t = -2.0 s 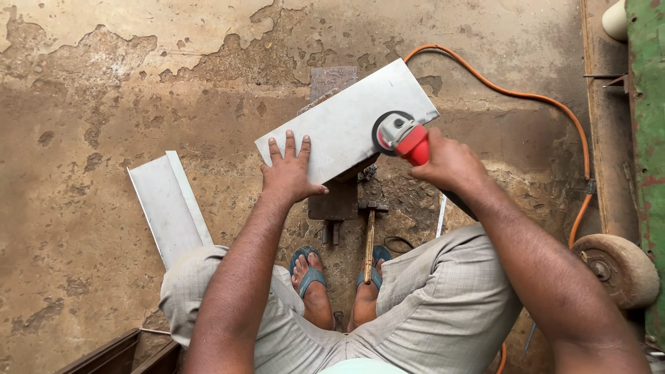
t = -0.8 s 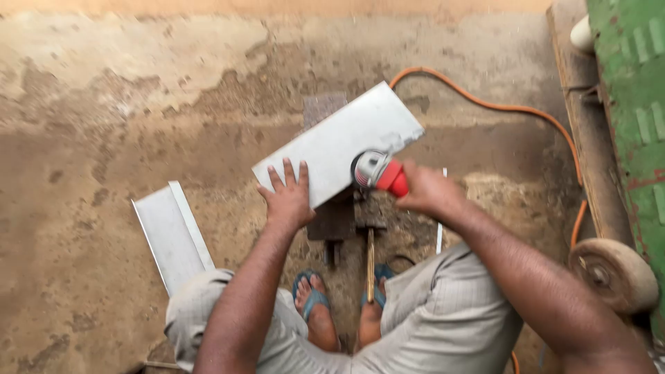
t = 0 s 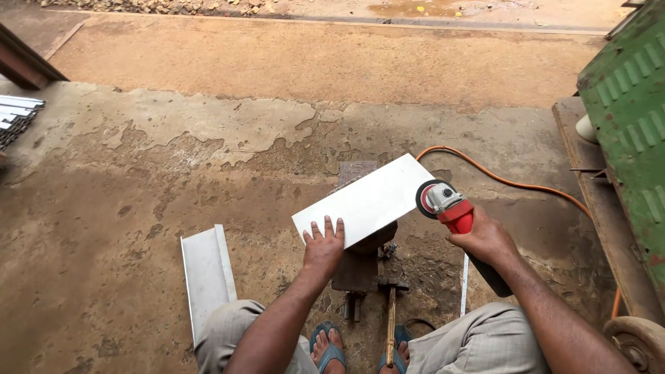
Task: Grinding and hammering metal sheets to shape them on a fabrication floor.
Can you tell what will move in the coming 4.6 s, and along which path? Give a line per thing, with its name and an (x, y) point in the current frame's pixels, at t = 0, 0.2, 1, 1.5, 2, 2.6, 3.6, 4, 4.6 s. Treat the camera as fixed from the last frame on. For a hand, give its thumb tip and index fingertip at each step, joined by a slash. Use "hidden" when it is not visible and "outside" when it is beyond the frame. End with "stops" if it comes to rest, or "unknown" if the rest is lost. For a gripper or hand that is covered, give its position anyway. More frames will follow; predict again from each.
flat silver metal sheet with folded edges: (364, 202) (370, 200) (377, 202) stops
red and black angle grinder: (459, 220) (457, 219) (438, 221) (447, 211) (441, 214) (447, 215) (444, 213) (438, 219) (439, 218)
right hand: (451, 241)/(471, 213) (446, 238)/(467, 205) (429, 241)/(443, 208) (435, 232)/(450, 201) (433, 238)/(447, 205) (438, 236)/(456, 209) (441, 237)/(448, 208) (437, 242)/(445, 209) (434, 243)/(445, 207)

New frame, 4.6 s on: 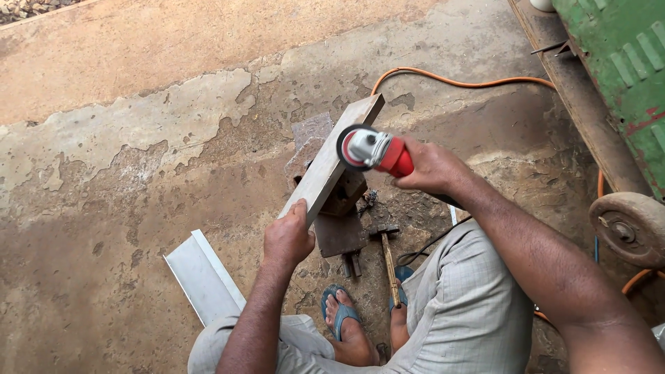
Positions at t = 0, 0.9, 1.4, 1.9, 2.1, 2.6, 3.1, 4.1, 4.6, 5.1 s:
flat silver metal sheet with folded edges: (330, 159) (329, 164) (330, 165) (331, 163) (333, 162) (334, 163) (322, 169) (338, 199) stops
red and black angle grinder: (396, 158) (370, 186) (446, 122) (432, 128) (420, 139) (444, 116) (436, 144) (489, 178) (597, 284) outside
left hand: (303, 233)/(299, 200) (308, 229)/(304, 202) (311, 235)/(304, 202) (306, 235)/(302, 200) (305, 236)/(301, 201) (311, 232)/(309, 200) (326, 226)/(315, 188) (462, 218)/(434, 174) (463, 227)/(459, 189) (340, 291)/(347, 265)
right hand: (397, 187)/(399, 144) (399, 209)/(395, 173) (432, 142)/(457, 113) (410, 153)/(426, 117) (403, 168)/(413, 126) (419, 136)/(440, 111) (428, 134)/(439, 116) (470, 121)/(462, 106) unknown

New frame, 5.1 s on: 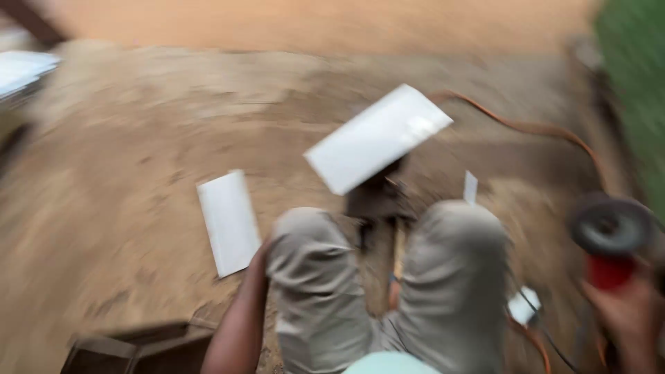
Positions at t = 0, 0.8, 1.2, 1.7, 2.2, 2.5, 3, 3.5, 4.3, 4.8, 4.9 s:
flat silver metal sheet with folded edges: (377, 137) (377, 137) (377, 137) (377, 137) (377, 137) (334, 133) (319, 164) (292, 139) (291, 148) (284, 146) (284, 149)
red and black angle grinder: (611, 260) (549, 316) (502, 265) (468, 231) stops
wooden-handled hammer: (399, 249) (399, 249) (399, 249) (399, 249) (399, 249) (375, 245) (387, 243) (506, 235) (599, 307) (473, 177) (427, 180)
left hand: (336, 237)/(346, 219) (357, 281)/(371, 293) (307, 279)/(303, 276) (240, 314)/(241, 307) (236, 187)/(232, 180) (304, 169)/(290, 155) (315, 210)/(310, 218) (306, 181)/(327, 194) (302, 184)/(324, 193) (289, 183)/(307, 193) (289, 185)/(306, 194)
right hand: (559, 273)/(588, 242) (476, 333)/(489, 312) (460, 287)/(481, 278) (485, 306)/(490, 294) (407, 296)/(407, 279) (379, 291)/(376, 273) (399, 274)/(401, 255) (511, 275)/(514, 264) (607, 309)/(605, 302) (476, 226)/(484, 202) (436, 227)/(440, 205)

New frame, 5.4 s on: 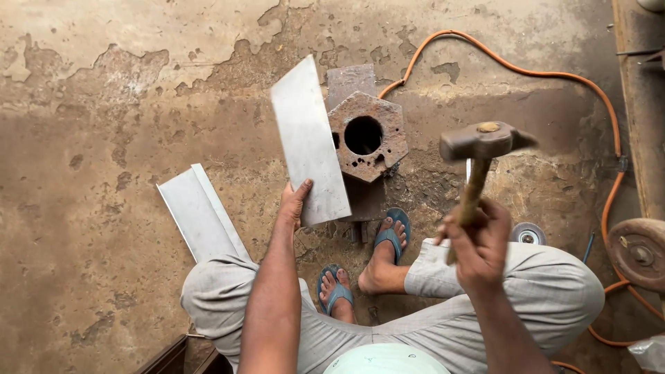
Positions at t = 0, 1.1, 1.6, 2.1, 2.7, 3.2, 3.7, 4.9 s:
flat silver metal sheet with folded edges: (310, 143) (317, 147) (316, 153) (319, 162) (321, 170) (322, 178) (324, 185) (325, 168)
wooden-handled hammer: (474, 187) (365, 149) (363, 152) (363, 155) (364, 147) (365, 134) (360, 140) (385, 157)
left hand: (310, 181)/(303, 179) (316, 179)/(303, 184) (316, 185)/(302, 187) (316, 192)/(300, 194) (317, 200)/(302, 202) (317, 206)/(302, 206) (318, 211)/(304, 210) (319, 189)/(347, 199)
right hand: (452, 226)/(461, 203) (373, 178)/(379, 179) (372, 179)/(380, 182) (372, 177)/(378, 181) (369, 171)/(376, 174) (368, 162)/(375, 166) (369, 161)/(377, 163) (384, 186)/(390, 190)

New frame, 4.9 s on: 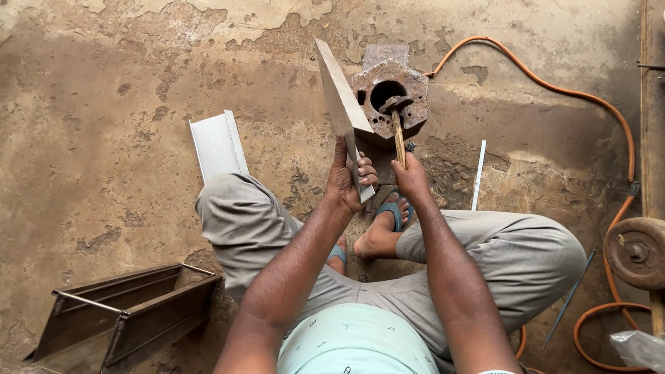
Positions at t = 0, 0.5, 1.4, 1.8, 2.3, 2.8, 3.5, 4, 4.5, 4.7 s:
flat silver metal sheet with folded edges: (344, 112) (346, 116) (360, 110) (320, 131) (356, 161) (379, 159) (396, 161) (409, 159) (405, 159) (400, 164)
wooden-handled hammer: (399, 133) (398, 131) (453, 97) (376, 138) (393, 129) (422, 139) (440, 146) (449, 146) stops
left hand: (334, 139)/(357, 156) (337, 140)/(357, 159) (306, 133)/(298, 124) (296, 130)/(294, 131) (304, 119)/(269, 98) (361, 181)/(381, 185) (367, 195)/(369, 196) (369, 197)/(371, 195) (364, 194)/(366, 196) (360, 195)/(361, 195)
right hand: (393, 161)/(398, 167) (393, 159)/(397, 163) (427, 140)/(439, 138) (375, 170)/(384, 161) (367, 174)/(373, 175) (405, 153)/(402, 154) (428, 150)/(422, 153) (442, 145)/(432, 148) (436, 146)/(427, 147) (433, 151)/(425, 153)

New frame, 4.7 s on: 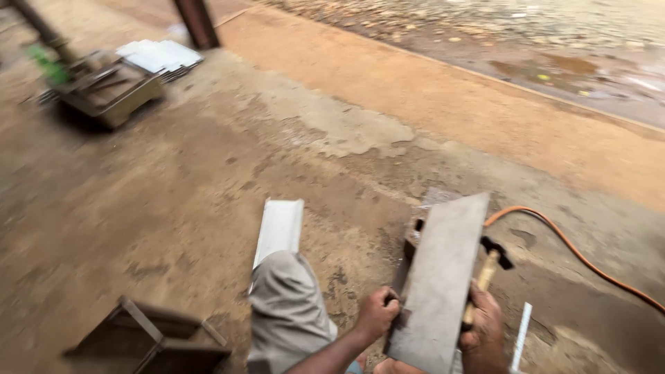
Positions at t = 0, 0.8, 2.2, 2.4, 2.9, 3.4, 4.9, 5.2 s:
flat silver metal sheet with folded edges: (439, 283) (435, 279) (427, 284) (423, 283) (443, 288) (451, 293) (449, 311) (443, 304)
wooden-handled hammer: (485, 277) (480, 280) (468, 286) (465, 285) (484, 329) hidden (482, 353) (479, 304)
left hand: (394, 301)/(395, 302) (386, 294)/(389, 296) (375, 306)/(376, 310) (371, 302)/(370, 311) (381, 290)/(388, 289) (399, 295)/(405, 293) (410, 302)/(405, 308) (423, 314)/(422, 322)
right hand: (472, 279)/(464, 280) (475, 280)/(464, 275) (463, 281)/(448, 278) (463, 283)/(446, 281) (484, 296)/(468, 291) (492, 319)/(480, 316) (480, 320)/(467, 314) (475, 304)/(462, 299)

